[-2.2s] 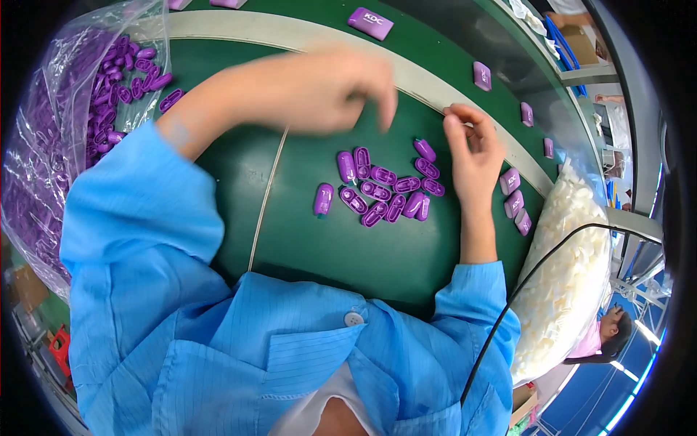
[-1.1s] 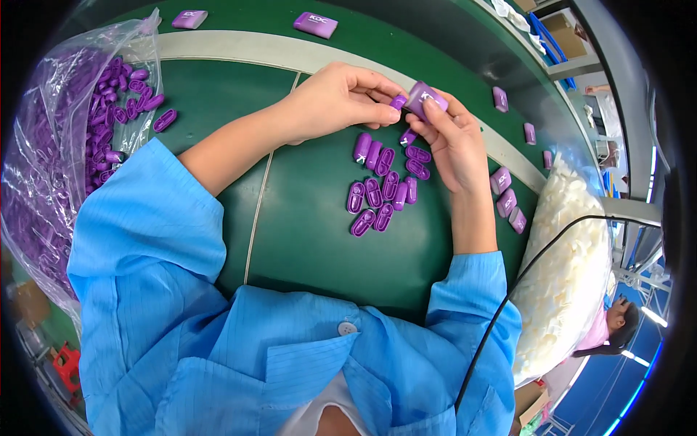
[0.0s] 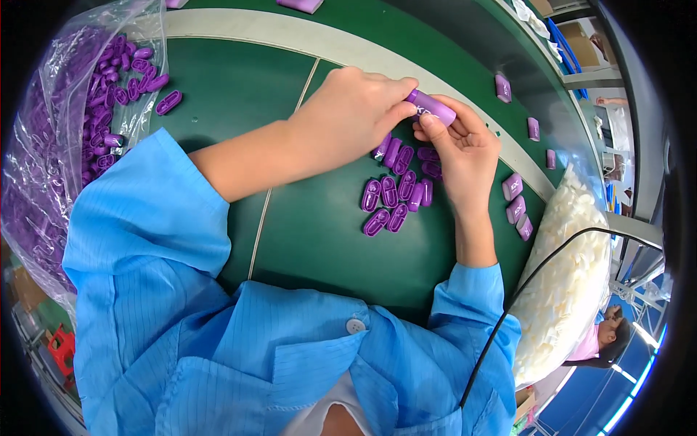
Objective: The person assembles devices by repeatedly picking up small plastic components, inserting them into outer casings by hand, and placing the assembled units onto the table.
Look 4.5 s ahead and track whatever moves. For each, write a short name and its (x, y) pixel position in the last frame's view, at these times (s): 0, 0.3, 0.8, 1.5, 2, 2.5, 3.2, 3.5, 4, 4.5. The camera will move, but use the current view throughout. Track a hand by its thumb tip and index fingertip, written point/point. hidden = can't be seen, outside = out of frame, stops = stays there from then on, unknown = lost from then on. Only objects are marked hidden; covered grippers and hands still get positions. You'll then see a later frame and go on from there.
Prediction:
purple KDC casing: (431, 108) (435, 103) (435, 110) (349, 15) stops
purple KDC casing: (503, 87) (503, 87) (503, 87) (480, 68) (461, 96) (440, 104) (431, 57) (404, 32) (390, 24) (390, 24)
purple KDC casing: (534, 129) (534, 129) (534, 129) (534, 129) (534, 129) (534, 129) (534, 129) (485, 80) (461, 127) (442, 105)
small purple plastic cap: (381, 146) (381, 146) (381, 146) (381, 146) (419, 77) (417, 88) (414, 42) hidden hidden hidden
small purple plastic cap: (392, 153) (392, 153) (392, 153) (392, 153) (392, 153) (392, 153) (392, 153) (392, 153) (395, 128) (419, 82)
left hand: (411, 112)/(420, 87) (411, 105)/(420, 77) (408, 110)/(419, 87) (368, 119)/(431, 95) (409, 90)/(415, 78) (410, 97)/(410, 81) (415, 51)/(410, 38) (403, 35)/(405, 27) (386, 135)/(400, 119) (410, 90)/(421, 73)
right hand: (426, 118)/(430, 97) (428, 111)/(430, 92) (421, 116)/(428, 98) (485, 60)/(494, 56) (465, 97)/(454, 85) (433, 112)/(433, 94) (449, 67)/(453, 59) (486, 75)/(493, 70) (452, 123)/(453, 105) (437, 106)/(431, 94)

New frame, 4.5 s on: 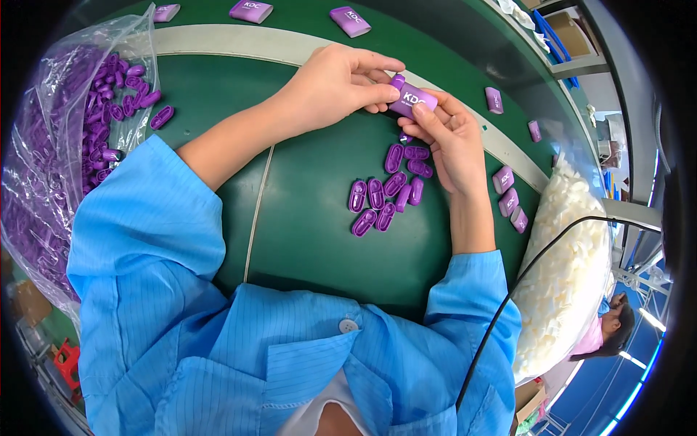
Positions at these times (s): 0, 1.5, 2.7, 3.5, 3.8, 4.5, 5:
purple KDC casing: (414, 101) (395, 42) (316, 17) stops
purple KDC casing: (494, 100) (464, 77) (419, 105) (418, 106) (411, 115) (285, 18) (285, 18)
purple KDC casing: (534, 131) (534, 131) (534, 131) (534, 131) (534, 131) (484, 86) (421, 115)
small purple plastic cap: (393, 158) (393, 158) (399, 87) (397, 93) hidden hidden hidden
small purple plastic cap: (406, 136) (406, 136) (406, 136) (406, 136) (406, 136) (406, 136) (402, 88)
left hand: (391, 90)/(402, 73) (396, 31)/(386, 22) (396, 96)/(404, 81) (395, 109)/(403, 87) (388, 118)/(392, 93) (399, 110)/(424, 107) (396, 99)/(399, 86)
right hand: (418, 104)/(413, 92) (462, 62)/(468, 50) (419, 110)/(418, 92) (415, 121)/(421, 95) (410, 127)/(419, 101) (475, 86)/(488, 67) (425, 114)/(419, 100)

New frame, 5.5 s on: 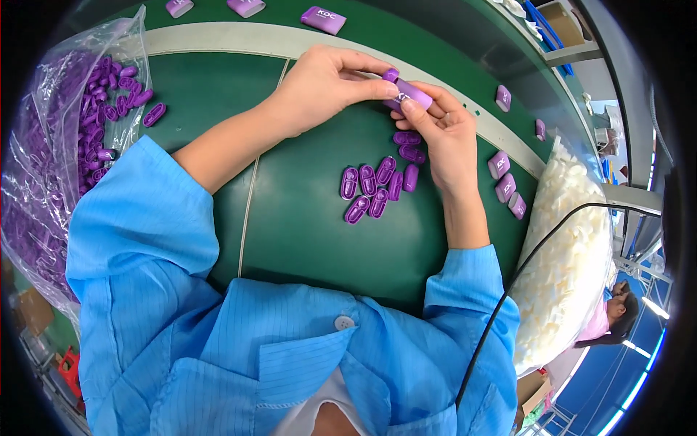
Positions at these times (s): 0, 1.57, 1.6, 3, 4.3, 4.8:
purple KDC casing: (411, 96) (419, 79) (419, 74) outside stops
purple KDC casing: (503, 98) (503, 98) (503, 98) (405, 93) (230, 4) (230, 4)
purple KDC casing: (540, 129) (540, 129) (540, 129) (540, 129) (501, 90) (443, 109)
small purple plastic cap: (390, 76) (402, 64) (402, 57) hidden hidden hidden
small purple plastic cap: (407, 137) (407, 137) (407, 137) (387, 76) hidden hidden
small purple plastic cap: (412, 154) (412, 154) (412, 154) (412, 154) (412, 154) (408, 104)
left hand: (387, 87)/(391, 73) (403, 68)/(401, 57) (405, 61)/(402, 56) (385, 85)/(388, 72) (398, 89)/(399, 71) (393, 107)/(391, 97)
right hand: (406, 101)/(406, 84) (411, 80)/(413, 68) (417, 72)/(416, 63) (402, 103)/(401, 85) (494, 86)/(503, 82) (444, 109)/(438, 96)

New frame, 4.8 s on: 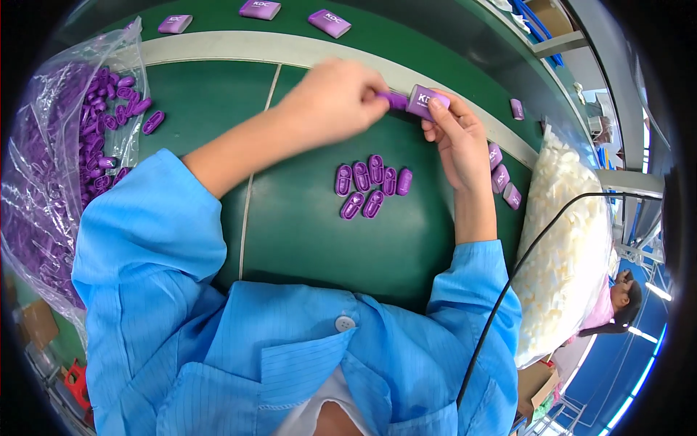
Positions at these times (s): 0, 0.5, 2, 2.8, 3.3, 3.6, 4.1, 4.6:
purple KDC casing: (428, 104) (394, 92) (391, 92) (349, 31) (207, 18) stops
purple KDC casing: (516, 109) (516, 109) (516, 109) (481, 77) (408, 109) (388, 94) (393, 96) (391, 100)
small purple plastic cap: (393, 100) (380, 69) (369, 85) hidden hidden hidden hidden hidden
small purple plastic cap: (343, 179) (343, 179) (343, 179) (343, 179) (359, 173) (365, 73) (371, 85) hidden
left hand: (380, 105)/(378, 96) (371, 75)/(374, 76) (359, 98)/(375, 74) (350, 41)/(345, 34) (355, 182)/(358, 158) (365, 87)/(371, 66) (368, 98)/(372, 83) (362, 107)/(363, 81)
right hand: (430, 103)/(424, 92) (393, 96)/(393, 82) (391, 99)/(392, 83) (473, 73)/(481, 67) (411, 108)/(404, 100) (390, 97)/(384, 86) (390, 103)/(389, 85) (384, 110)/(389, 95)

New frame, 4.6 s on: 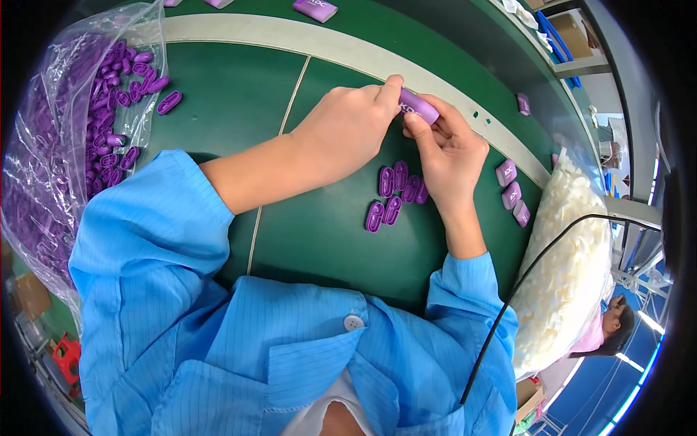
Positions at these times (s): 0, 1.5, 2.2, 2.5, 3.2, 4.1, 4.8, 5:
purple KDC casing: (417, 107) outside stops
purple KDC casing: (523, 104) (505, 81) (439, 76) (433, 74) (415, 31) stops
small purple plastic cap: hidden (337, 106) (405, 57) (405, 71) hidden hidden hidden hidden
handful of purple plastic caps: hidden hidden hidden hidden (132, 84) (134, 78) (228, 86) (321, 106)
left hand: (392, 111)/(396, 85) (341, 68)/(340, 64) (403, 70)/(406, 58) (400, 80)/(404, 64) (401, 57)/(394, 7) (128, 39)/(97, 40) (237, 91)/(218, 65) (342, 114)/(327, 80)
right hand: (413, 117)/(418, 102) (496, 77)/(510, 73) (425, 84)/(419, 74) (418, 89)/(420, 76) (432, 49)/(438, 43) (446, 50)/(453, 42) (430, 51)/(432, 44) (414, 60)/(407, 55)

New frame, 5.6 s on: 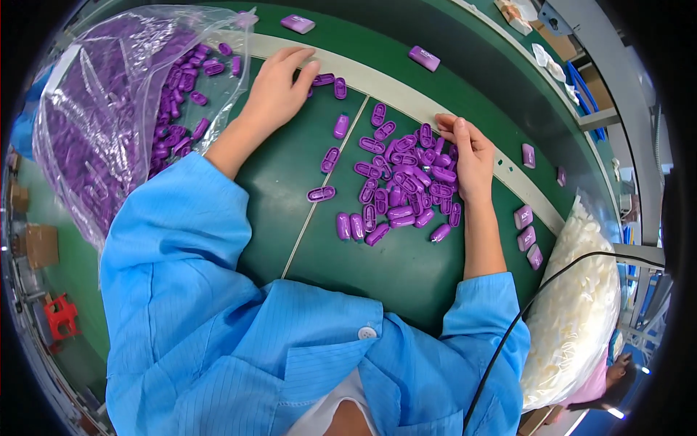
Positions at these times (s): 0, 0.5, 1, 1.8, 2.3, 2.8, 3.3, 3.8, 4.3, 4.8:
purple KDC casing: (528, 155) (528, 155) (528, 155) (475, 113) (466, 123) (464, 124) (458, 102) (431, 73) stops
purple KDC casing: (561, 175) (561, 175) (561, 175) (561, 175) (561, 175) (561, 175) (561, 175) (525, 163) (473, 148) (465, 140)
handful of purple plastic caps: (397, 180) (400, 186) (402, 194) stops
small purple plastic cap: hidden hidden (427, 129) (445, 123) (450, 112) (449, 118) (447, 91) hidden hidden hidden
small purple plastic cap: hidden hidden hidden hidden (434, 133) (434, 133) (434, 133) (442, 138) (445, 118) (451, 117)
left hand: (324, 69)/(325, 55) (431, 105)/(439, 90) (420, 113)/(426, 104) (442, 130)/(445, 115) (446, 121)/(449, 109) (440, 131)/(452, 105) (444, 99)/(445, 88) (441, 131)/(450, 119) (449, 133)/(456, 124) (448, 125)/(458, 113)
right hand: (458, 120)/(443, 118) (457, 143)/(440, 134) (474, 146)/(458, 144) (475, 117)/(472, 109) (461, 130)/(462, 120) (459, 130)/(463, 119) (462, 111)/(467, 103) (523, 122)/(533, 119) (483, 120)/(466, 119) (465, 132)/(469, 117)

